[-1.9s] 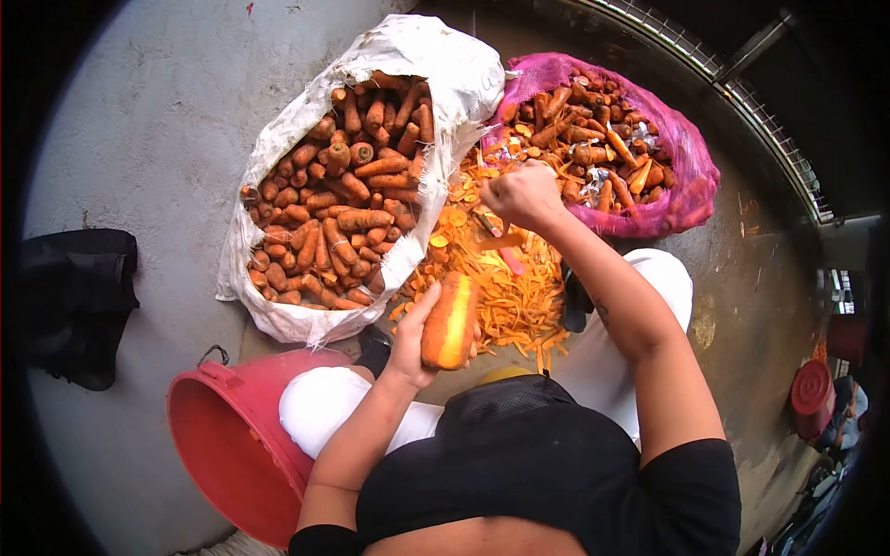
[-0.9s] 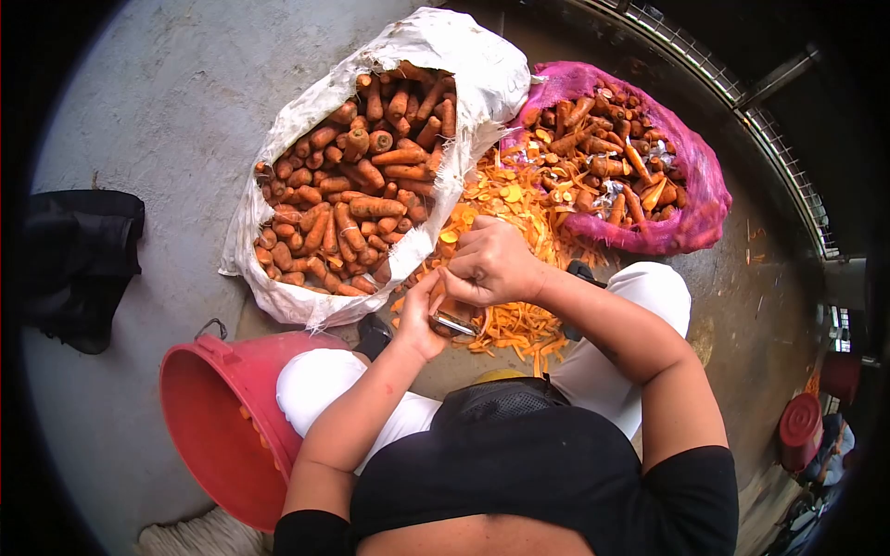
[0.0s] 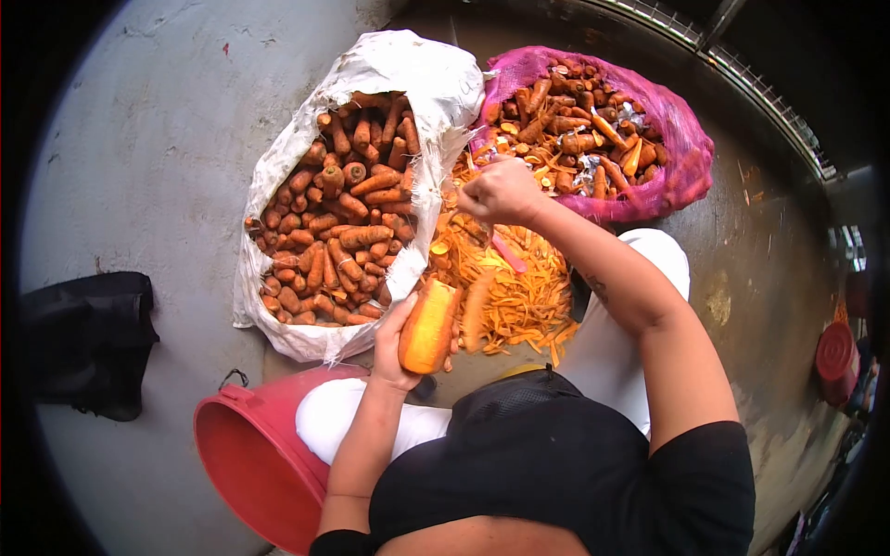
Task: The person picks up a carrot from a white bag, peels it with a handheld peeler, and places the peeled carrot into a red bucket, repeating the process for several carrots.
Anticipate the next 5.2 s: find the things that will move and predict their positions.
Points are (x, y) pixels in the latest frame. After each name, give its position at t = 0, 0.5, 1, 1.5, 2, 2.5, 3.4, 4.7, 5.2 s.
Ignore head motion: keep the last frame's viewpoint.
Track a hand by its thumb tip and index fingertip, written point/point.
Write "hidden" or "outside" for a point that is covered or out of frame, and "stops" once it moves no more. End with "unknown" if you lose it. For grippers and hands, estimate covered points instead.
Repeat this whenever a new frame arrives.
large thick carrot: (428, 327) (425, 298) (432, 307) (429, 308) (423, 292) (428, 301) (434, 305) (432, 304) (426, 298)
metal Y-shaped peeler: (476, 222) (435, 255) (436, 307) (468, 219) (440, 275) (440, 303) (436, 314) (436, 305) (438, 280)
left hand: (405, 290)/(444, 289) (401, 271)/(432, 272) (408, 271)/(437, 267) (404, 282)/(443, 281) (399, 268)/(430, 263) (410, 269)/(440, 267) (413, 270)/(439, 268) (406, 272)/(437, 274) (399, 272)/(432, 274)
right hand: (458, 201)/(481, 212) (412, 222)/(433, 232) (417, 276)/(443, 277) (452, 189)/(477, 198) (416, 238)/(441, 245) (426, 250)/(454, 256) (422, 271)/(454, 275) (425, 251)/(453, 259) (425, 237)/(452, 248)

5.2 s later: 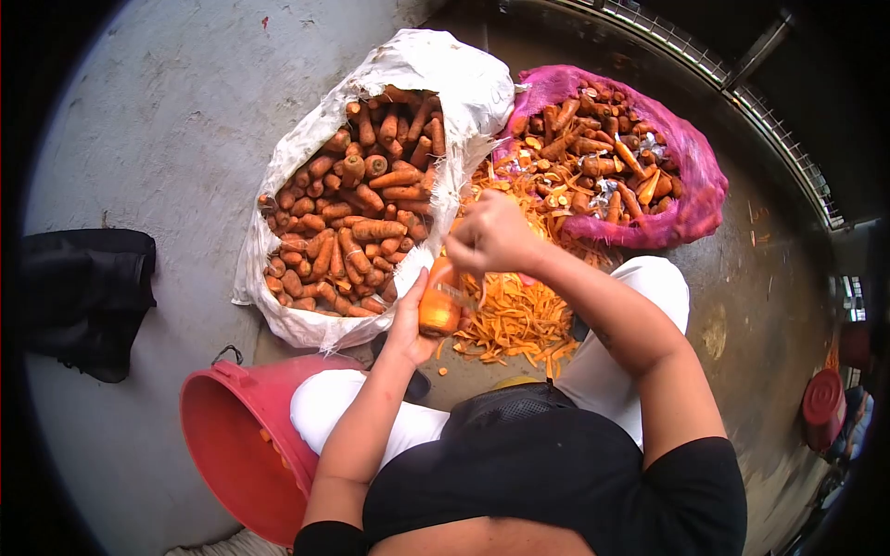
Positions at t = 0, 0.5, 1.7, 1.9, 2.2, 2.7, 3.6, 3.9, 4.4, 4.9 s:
large thick carrot: (441, 297) (448, 304) (449, 315) (443, 304) (445, 310) (441, 307) (448, 310) (445, 311) (455, 324) (447, 318)
metal Y-shaped peeler: (459, 281) (456, 306) (489, 215) (466, 270) (450, 316) (486, 219) (493, 212) (455, 314) (500, 225) (452, 324)
left hand: (418, 269)/(449, 275) (429, 268)/(457, 274) (431, 283)/(465, 289) (422, 277)/(453, 281) (430, 275)/(458, 281) (424, 279)/(457, 285) (430, 281)/(463, 284) (425, 276)/(457, 281) (438, 287)/(473, 292) (432, 282)/(460, 284)
right hand: (452, 237)/(476, 251) (454, 248)/(480, 259) (489, 184)/(507, 201) (460, 222)/(480, 239) (440, 272)/(470, 281) (491, 188)/(507, 207) (494, 179)/(512, 199) (446, 268)/(473, 278) (494, 194)/(511, 211) (444, 281)/(469, 287)

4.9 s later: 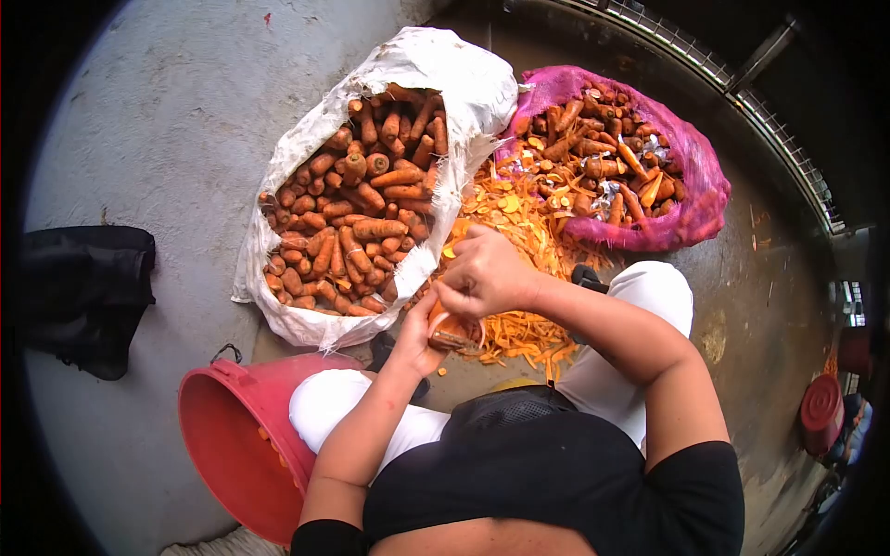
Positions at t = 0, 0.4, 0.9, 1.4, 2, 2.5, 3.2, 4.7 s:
large thick carrot: (448, 320) (455, 319) (427, 306) (459, 351) (447, 344) (456, 367) (449, 372) (442, 354)
metal Y-shaped peeler: (453, 327) (462, 317) (476, 275) (464, 381) (485, 284) (467, 393) (457, 405) (456, 357)
left hand: (434, 283)/(461, 286) (436, 283)/(463, 286) (405, 281)/(440, 279) (438, 325)/(465, 323) (420, 325)/(456, 318) (433, 330)/(468, 330) (422, 340)/(459, 334) (420, 321)/(449, 311)
right hand: (445, 284)/(471, 289) (454, 264)/(480, 272) (476, 234)/(497, 252) (452, 336)/(487, 343) (481, 237)/(493, 258) (455, 342)/(489, 349) (448, 360)/(481, 365) (441, 314)/(460, 316)

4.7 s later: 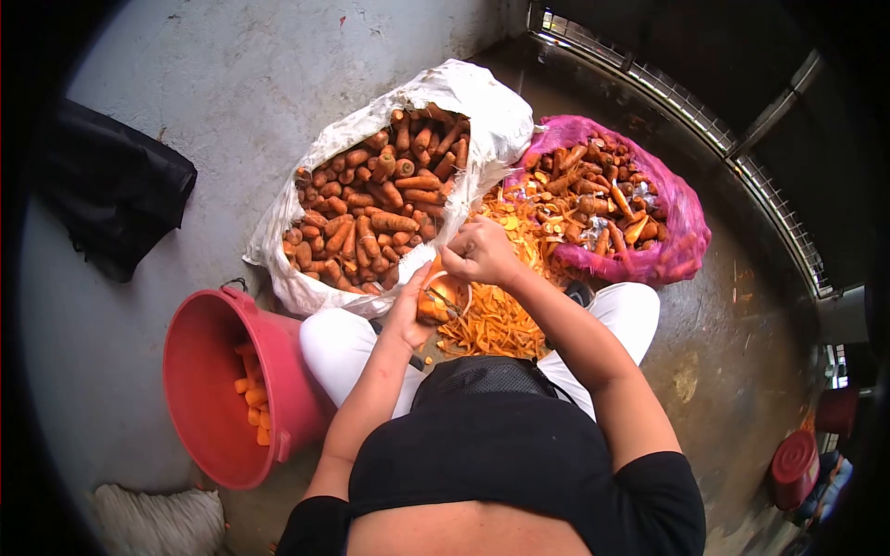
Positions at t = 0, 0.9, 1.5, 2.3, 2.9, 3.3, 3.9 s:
large thick carrot: (437, 295) (441, 306) (439, 301) (444, 312) stops
metal Y-shaped peeler: (449, 292) (445, 312) (476, 259) (500, 231) (456, 312) (504, 237) (458, 311)
left hand: (426, 263)/(449, 262) (426, 270)/(449, 276) (425, 275)/(453, 280) (435, 280)/(461, 290) (438, 276)/(458, 279) (434, 281)/(461, 292) (440, 272)/(461, 279)
right hand: (445, 252)/(458, 261) (443, 272)/(464, 282) (480, 231)/(484, 250) (502, 201)/(512, 219) (458, 273)/(476, 285) (510, 215)/(518, 231) (462, 269)/(478, 280)

